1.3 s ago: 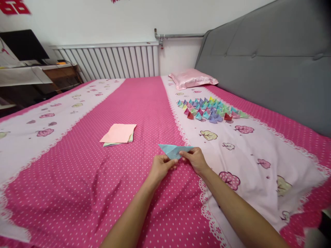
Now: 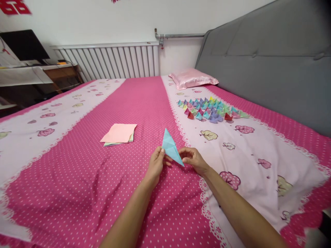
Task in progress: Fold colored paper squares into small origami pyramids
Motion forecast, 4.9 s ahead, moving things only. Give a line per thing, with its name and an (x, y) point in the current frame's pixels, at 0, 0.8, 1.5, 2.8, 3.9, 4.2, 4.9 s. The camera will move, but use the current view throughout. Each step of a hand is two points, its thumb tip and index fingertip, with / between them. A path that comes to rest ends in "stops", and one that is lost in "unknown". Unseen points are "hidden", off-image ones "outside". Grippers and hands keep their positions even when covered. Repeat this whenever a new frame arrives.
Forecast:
light blue folded paper: (171, 147) (172, 150) (173, 150) (176, 154) (183, 155) (179, 158) (174, 165)
left hand: (167, 148)/(168, 152) (168, 148)/(169, 153) (169, 149)/(170, 153) (171, 149)/(172, 151) (187, 162)/(176, 147) (180, 163)/(175, 148) (169, 162)/(169, 152)
right hand: (181, 161)/(178, 156) (181, 159)/(177, 156) (181, 156)/(177, 156) (181, 157)/(178, 157) (178, 157)/(175, 149) (179, 158)/(174, 150) (174, 160)/(171, 156)

